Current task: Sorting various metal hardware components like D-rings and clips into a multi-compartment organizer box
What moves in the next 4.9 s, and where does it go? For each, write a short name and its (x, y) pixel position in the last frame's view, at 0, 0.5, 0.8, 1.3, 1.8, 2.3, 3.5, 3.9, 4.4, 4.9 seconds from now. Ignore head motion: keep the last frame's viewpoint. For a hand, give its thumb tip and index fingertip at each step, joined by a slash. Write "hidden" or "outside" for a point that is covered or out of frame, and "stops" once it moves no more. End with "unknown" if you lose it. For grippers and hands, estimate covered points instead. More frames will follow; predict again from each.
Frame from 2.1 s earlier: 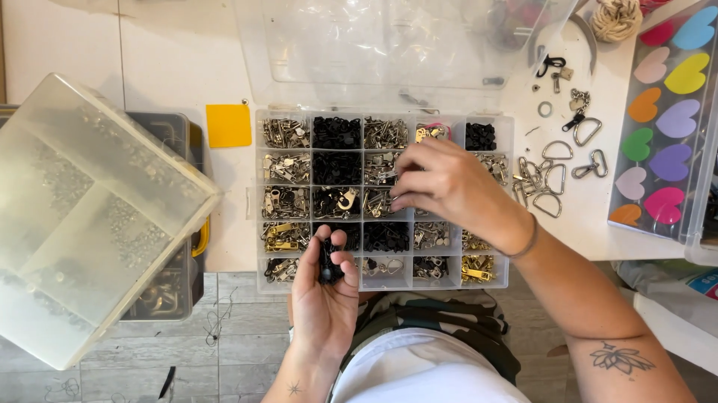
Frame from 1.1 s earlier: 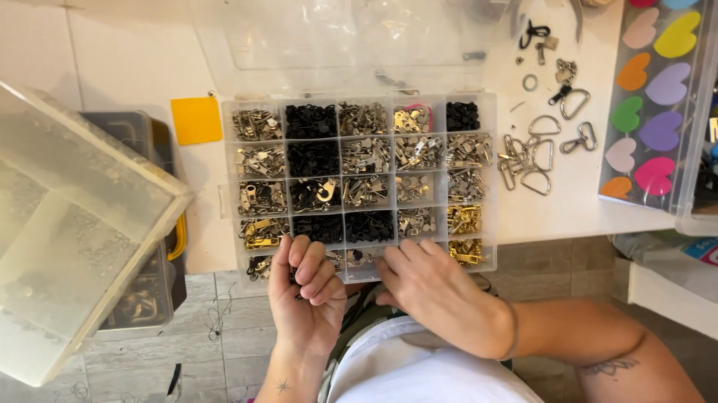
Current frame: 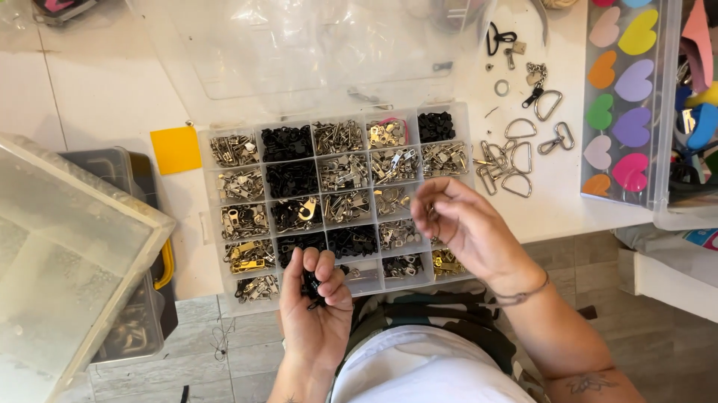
bunch of small silver D-rings: (432, 213) hidden hidden hidden hidden (420, 195) hidden hidden hidden (403, 193)
right hand: (435, 205)/(421, 202) (401, 189)/(406, 207) (400, 196)/(403, 201) (405, 182)/(397, 198) (409, 199)/(402, 212) (426, 186)/(431, 200) (339, 162)/(350, 174) (337, 162)/(333, 164) (335, 167)/(344, 180) (387, 168)/(389, 188)

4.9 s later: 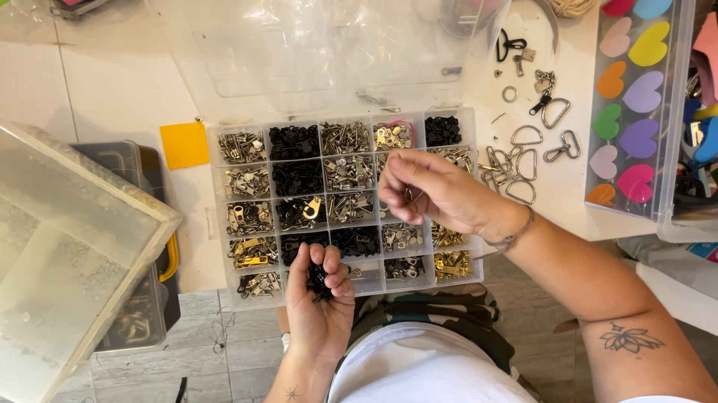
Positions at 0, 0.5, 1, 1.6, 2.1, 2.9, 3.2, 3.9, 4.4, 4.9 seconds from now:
handful of black zipper pulls: (319, 281) (323, 282) (326, 275) (326, 272) (327, 272) (295, 281) (292, 279) (314, 269) (320, 268) (311, 268)
bunch of small silver D-rings: (408, 196) (417, 199) (426, 202) hidden hidden hidden (460, 178) hidden hidden hidden
left hand: (306, 249)/(315, 263) (310, 251)/(319, 264) (309, 248)/(324, 250) (309, 247)/(324, 242) (310, 247)/(325, 243) (275, 255)/(289, 249) (272, 257)/(284, 250) (295, 245)/(305, 239) (303, 243)/(315, 240) (291, 243)/(307, 240)
right hand: (393, 170)/(395, 190) (394, 194)/(406, 211) (424, 175)/(417, 200) (422, 200)/(419, 208) (404, 194)/(408, 205) (392, 191)/(399, 198) (462, 177)/(458, 182) (587, 189)/(579, 176) (560, 182)/(567, 159) (530, 157)/(530, 148)

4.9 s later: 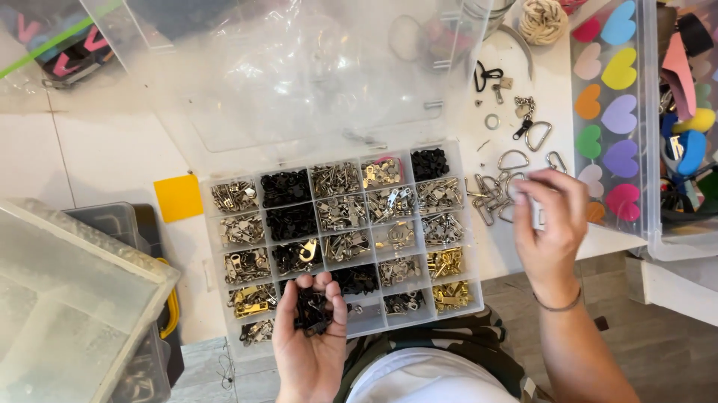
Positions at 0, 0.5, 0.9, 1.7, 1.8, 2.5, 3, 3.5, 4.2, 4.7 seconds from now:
handful of black zipper pulls: (312, 311) (298, 311) (300, 303) (300, 301) (298, 301) (311, 291) (327, 302) (332, 325) (334, 291) (328, 325)
left hand: (290, 288)/(306, 283) (275, 290)/(291, 285) (279, 281)/(294, 277) (277, 280)/(292, 276) (277, 281)/(291, 276) (284, 279)/(302, 234) (299, 284)/(328, 236) (315, 304)/(345, 270) (313, 276)/(335, 249) (320, 299)/(314, 314)
right hand: (517, 189)/(517, 180) (400, 165)/(380, 173) (395, 154)/(384, 164) (498, 116)/(500, 109) (538, 106)/(530, 78) (404, 221)/(409, 188) (355, 308)/(344, 289) (351, 316)/(338, 312) (410, 186)/(412, 168) (431, 219)/(427, 204)

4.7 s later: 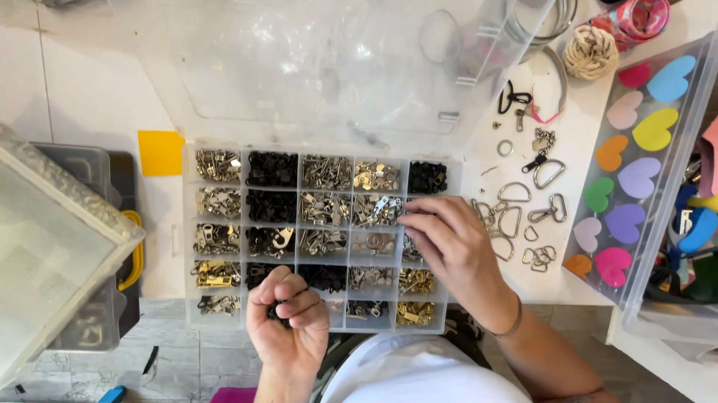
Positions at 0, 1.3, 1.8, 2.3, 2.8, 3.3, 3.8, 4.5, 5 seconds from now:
handful of black zipper pulls: (277, 312) (266, 288) (270, 284) (274, 284) (273, 288) (272, 288) (297, 292) (243, 303) (251, 305)
silver zipper pull: hidden hidden hidden hidden hidden hidden (337, 299) (245, 305) (254, 308)
left hand: (276, 284)/(265, 299) (256, 256)/(267, 236) (260, 258)/(275, 240) (261, 260)/(276, 245) (260, 263)/(274, 250) (259, 265)/(274, 253) (287, 263)/(320, 249) (229, 277)/(238, 259) (239, 277)/(250, 261)
right hand: (405, 232)/(404, 218) (360, 265)/(351, 256) (388, 201)/(387, 180) (366, 273)/(371, 242) (380, 279)/(368, 236) (404, 271)/(369, 224) (346, 303)/(357, 280) (341, 276)/(347, 250) (372, 265)/(373, 251)

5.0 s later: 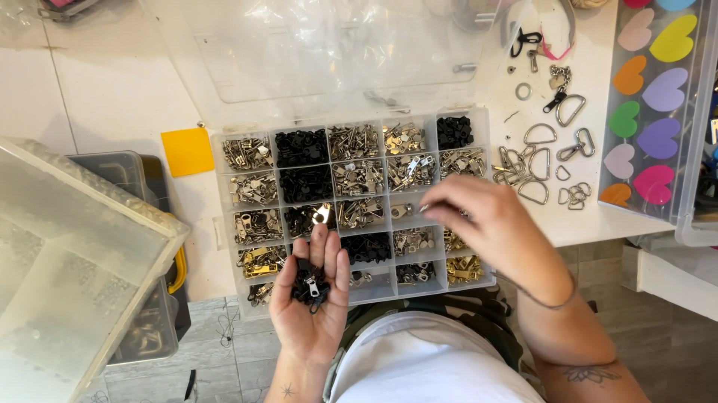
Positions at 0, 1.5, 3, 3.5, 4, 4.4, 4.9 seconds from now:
handful of black zipper pulls: (310, 285) (338, 274) (370, 278) (364, 273) (352, 274) (314, 276) (281, 282)
silver zipper pull: (313, 288) (341, 277) (376, 280) (372, 275) (358, 272) (319, 275) (284, 279)
small silver zipper slider: (402, 210) (402, 210) (382, 259) (373, 247) (387, 218) hidden hidden
left hand: (292, 261)/(300, 243) (323, 248)/(338, 230) (361, 248)/(390, 217) (352, 245)/(380, 211) (341, 245)/(369, 213) (293, 251)/(317, 214) (254, 260)/(267, 219)
right hand: (428, 221)/(426, 207) (475, 168)/(456, 162) (414, 251)/(413, 235) (378, 270)/(385, 255) (392, 230)/(395, 223) (442, 165)/(403, 188) (379, 220)/(369, 209)

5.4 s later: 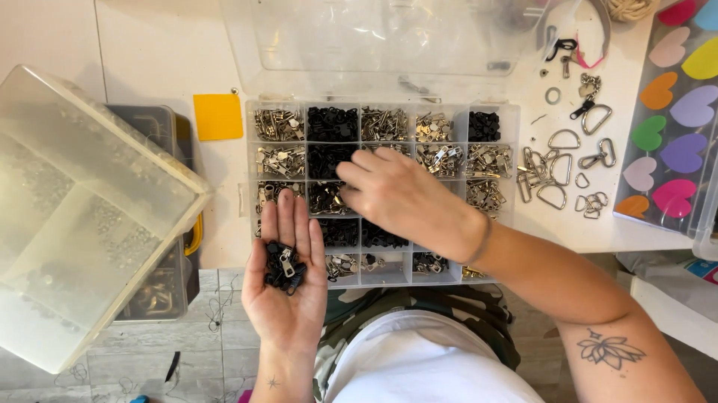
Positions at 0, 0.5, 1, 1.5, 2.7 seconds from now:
handful of black zipper pulls: (283, 266) (274, 276) (308, 264) (295, 261) (298, 243)
silver zipper pull: (287, 263) (277, 271) (311, 260) (298, 257) (302, 241)
large metal zipper pull with round hole: (344, 194) (346, 197) (348, 199) (437, 197) hidden
left hand: (256, 244)/(269, 204) (247, 252)/(259, 213) (282, 238)/(301, 197) (269, 236)/(283, 197) (271, 219)/(293, 178)
right hand: (353, 192)/(362, 199) (345, 195)/(355, 196) (357, 201)/(345, 192) (455, 190)/(441, 179) (404, 260)/(413, 250)

